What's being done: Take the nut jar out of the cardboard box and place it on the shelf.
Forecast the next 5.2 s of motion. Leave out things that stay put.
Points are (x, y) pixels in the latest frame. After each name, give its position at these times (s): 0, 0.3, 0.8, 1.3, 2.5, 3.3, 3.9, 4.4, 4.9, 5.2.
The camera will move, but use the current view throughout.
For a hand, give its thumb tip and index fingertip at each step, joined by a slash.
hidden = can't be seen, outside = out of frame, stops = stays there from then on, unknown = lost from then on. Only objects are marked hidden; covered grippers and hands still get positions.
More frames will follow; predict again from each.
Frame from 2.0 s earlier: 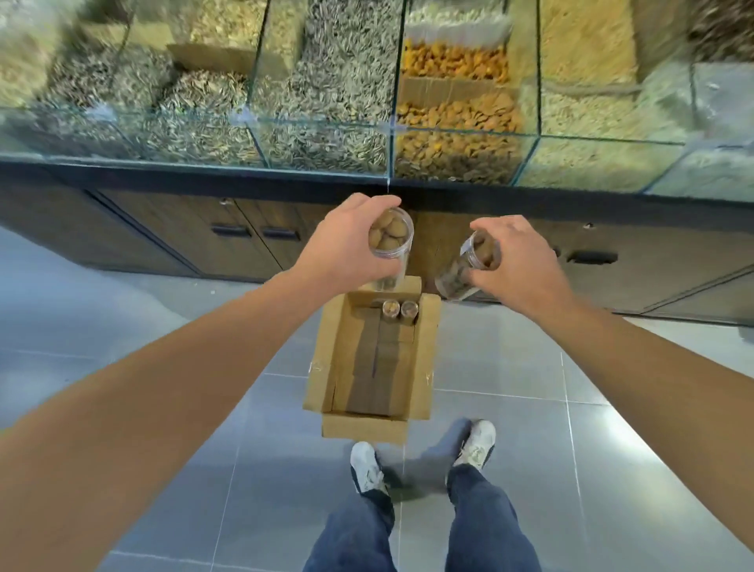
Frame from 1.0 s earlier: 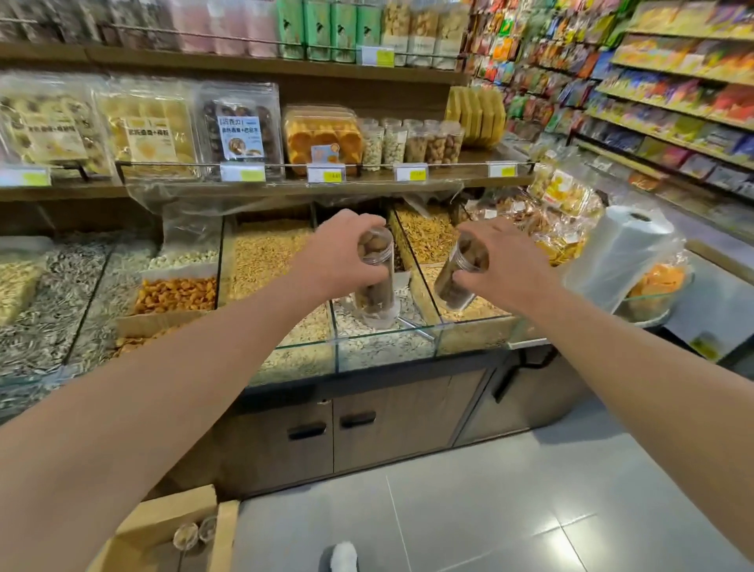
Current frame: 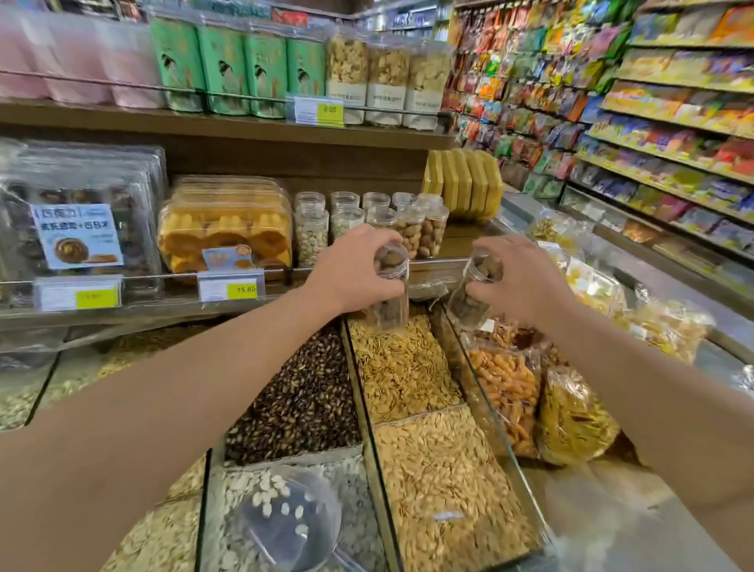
clear jar of brown nuts: (391, 287) (421, 261) (434, 243) (435, 238) (468, 215) (454, 237) (454, 231) (454, 231) (454, 231) hidden
clear jar of brown nuts: (475, 289) (487, 250) (474, 213) (451, 221) hidden (453, 205) (453, 205) (453, 205) hidden hidden
left hand: (404, 284)/(402, 240) (437, 251)/(434, 217) (449, 230)/(447, 205) (446, 224)/(446, 199) (485, 205)/(482, 181) (468, 229)/(466, 204) (428, 242)/(418, 220) (263, 400)/(255, 356) outside outside
right hand: (471, 281)/(474, 240) (483, 241)/(483, 210) (468, 208)/(468, 193) (446, 211)/(445, 195) (480, 265)/(478, 256) (477, 271)/(479, 258) (450, 263)/(449, 239) (323, 392)/(322, 345) outside outside

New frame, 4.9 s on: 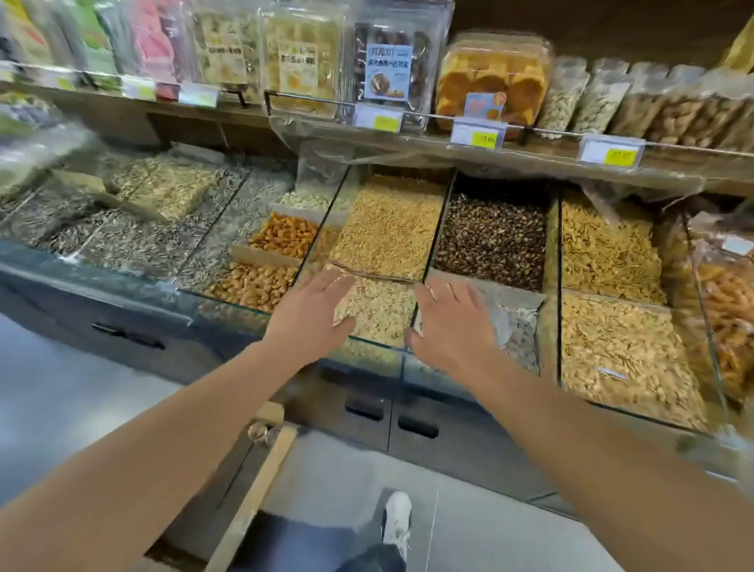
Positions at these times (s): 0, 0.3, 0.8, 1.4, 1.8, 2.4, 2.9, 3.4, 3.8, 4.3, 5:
clear jar of brown nuts: (258, 433) (258, 433) (258, 433) (258, 433) (258, 433) (259, 432) (243, 436) (169, 394) (126, 367) (181, 397) (470, 254)
clear jar of brown nuts: hidden (272, 438) (272, 438) (272, 438) (272, 438) (273, 437) (256, 446) (189, 408) (149, 391) (223, 489) (590, 336)
left hand: (353, 316)/(352, 275) (253, 377)/(254, 329) (63, 433)/(76, 393) (148, 428)/(158, 403) (203, 445)/(212, 427) (250, 444)/(261, 421) (239, 447)/(246, 423) (165, 409)/(184, 381) (115, 381)/(155, 340) (175, 410)/(213, 334) (487, 255)/(521, 194)
right hand: (404, 326)/(417, 285) (310, 384)/(325, 336) (118, 442)/(145, 405) (192, 448)/(215, 425) (223, 458)/(241, 438) (262, 451)/(272, 428) (254, 455)/(263, 437) (192, 419)/(208, 393) (155, 404)/(187, 363) (244, 494)/(296, 405) (596, 336)/(650, 263)

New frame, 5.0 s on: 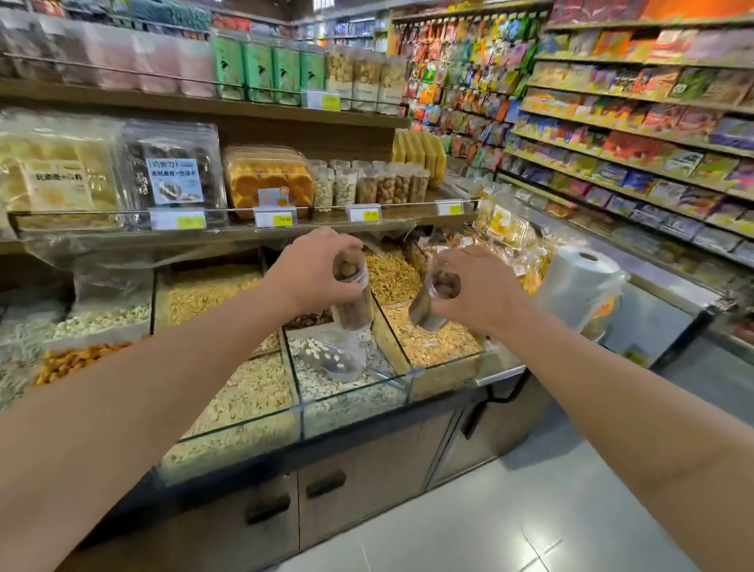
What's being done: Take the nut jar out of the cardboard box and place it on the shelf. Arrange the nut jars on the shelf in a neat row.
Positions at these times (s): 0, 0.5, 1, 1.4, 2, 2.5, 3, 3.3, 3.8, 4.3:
clear jar of brown nuts: (350, 289) (368, 214) (400, 197) (425, 191) (422, 195) (424, 193) (440, 167) (441, 175) (437, 188) (438, 185)
clear jar of brown nuts: (434, 300) (414, 215) (444, 180) (454, 164) (432, 172) (432, 173) (439, 162) stops
left hand: (364, 284)/(363, 246) (377, 207)/(376, 186) (411, 186)/(407, 172) (435, 181)/(429, 170) (427, 182)/(426, 173) (428, 180)/(427, 171) (447, 158)/(444, 146) (451, 169)/(448, 159) (443, 183)/(442, 173) (426, 176)/(425, 168)
right hand: (433, 301)/(434, 261) (414, 217)/(420, 190) (443, 179)/(445, 164) (452, 163)/(455, 150) (426, 171)/(428, 161) (429, 173)/(432, 161) (448, 204)/(446, 201) (450, 203)/(447, 204) (448, 204)/(446, 203) (447, 181)/(445, 170)

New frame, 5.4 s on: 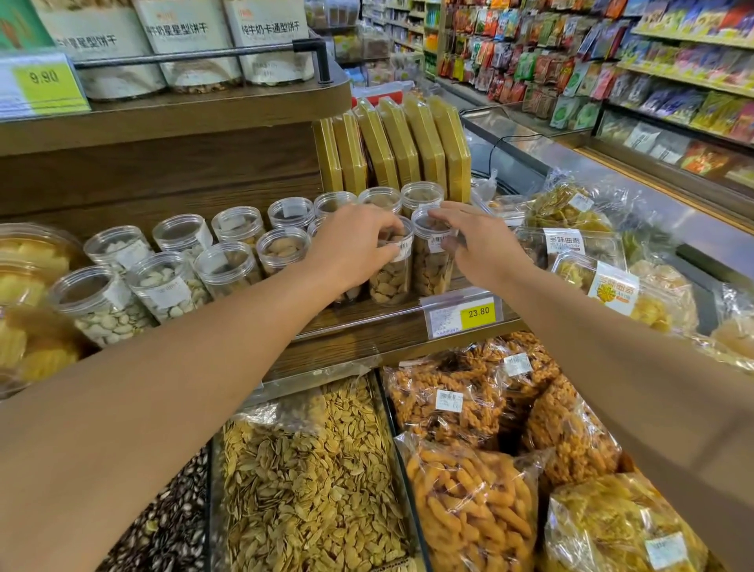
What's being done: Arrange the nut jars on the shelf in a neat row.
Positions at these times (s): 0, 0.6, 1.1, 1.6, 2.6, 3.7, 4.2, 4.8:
clear jar of reddish nuts: (285, 254) (285, 254) (285, 254) (285, 254) (285, 254) (285, 254) (285, 254) (289, 278)
clear jar of reddish nuts: (342, 289) (342, 289) (342, 289) (342, 289) (342, 289) (342, 289) (342, 289) (351, 266)
left hand: (399, 244)/(401, 224) (395, 207)/(391, 189) (400, 204)/(380, 210) (399, 178)/(389, 207) (395, 197)/(390, 189) (389, 195)/(392, 190) (362, 198)/(367, 184) (303, 254)/(292, 250)
right hand: (445, 238)/(431, 206) (438, 184)/(428, 174) (426, 203)/(418, 197) (447, 193)/(422, 187) (427, 191)/(425, 185) (419, 194)/(410, 186) (406, 184)/(390, 182) (321, 253)/(327, 232)

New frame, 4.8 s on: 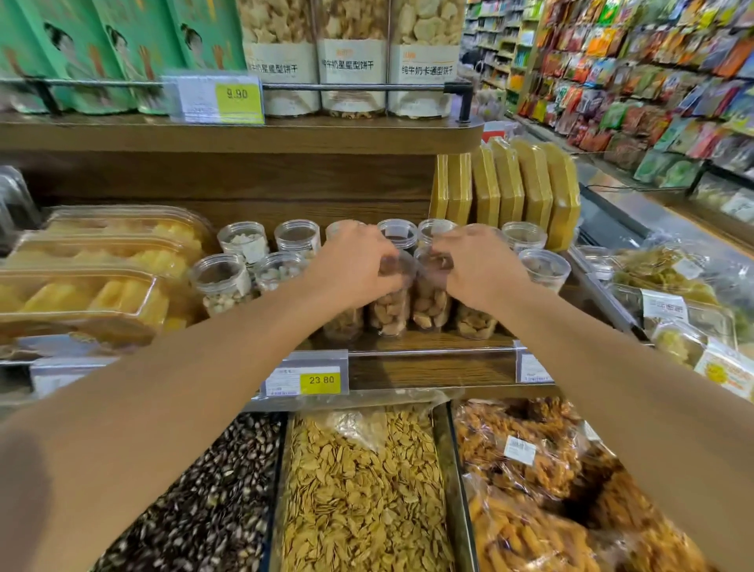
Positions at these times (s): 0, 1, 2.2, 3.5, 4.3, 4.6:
clear jar of reddish nuts: (431, 291) (430, 297) (412, 286) stops
clear jar of dark nuts: (397, 235) (397, 235) (396, 239) (391, 236) (380, 234) (380, 234)
clear jar of pale seeds: (280, 274) (280, 274) (280, 274) (280, 274) (265, 303) (272, 305)
clear jar of tan nuts: (343, 322) (343, 322) (343, 322) (343, 322) (348, 304) (351, 305)
left hand: (413, 276)/(395, 269) (373, 280)/(403, 258) (407, 224)/(403, 216) (383, 231)/(393, 215) (274, 295)/(285, 260) (274, 293)/(288, 262)
right hand: (424, 276)/(430, 257) (449, 281)/(422, 254) (432, 233)/(436, 218) (420, 231)/(399, 217) (317, 286)/(318, 255) (331, 291)/(322, 260)

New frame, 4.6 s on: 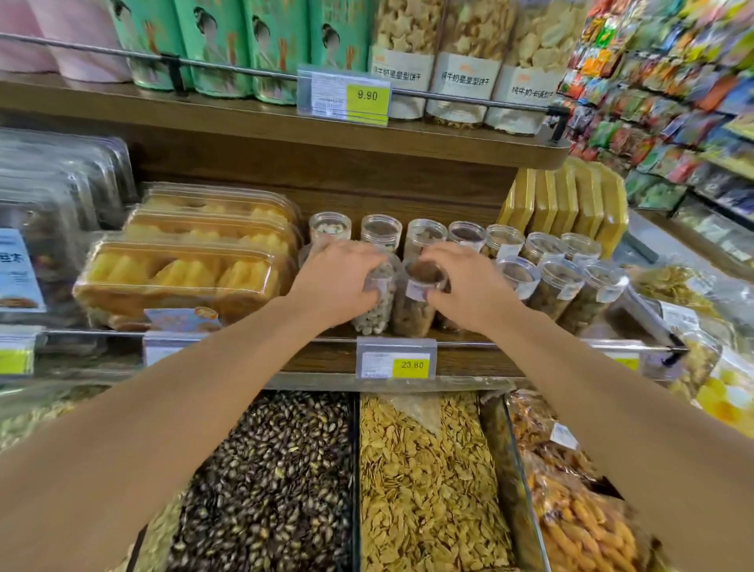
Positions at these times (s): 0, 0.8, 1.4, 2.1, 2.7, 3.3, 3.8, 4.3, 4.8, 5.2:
clear jar of pale seeds: (344, 272) (344, 272) (344, 272) (344, 272) (327, 289) (331, 295) (329, 292) (329, 292) (330, 294) (338, 283)
left hand: (376, 284)/(385, 256) (386, 231)/(384, 218) (389, 229)/(392, 220) (378, 229)/(396, 220) (344, 240)/(339, 237) (338, 276)/(332, 258) (308, 231)/(305, 211) (290, 221)/(291, 199) (329, 265)/(323, 253) (335, 260)/(332, 255)
right hand: (430, 286)/(419, 257) (433, 224)/(425, 217) (420, 237)/(425, 226) (433, 237)/(410, 220) (377, 254)/(374, 244) (371, 273)/(372, 257) (373, 234)/(347, 215) (338, 228)/(329, 215) (367, 266)/(372, 253) (390, 265)/(382, 246)

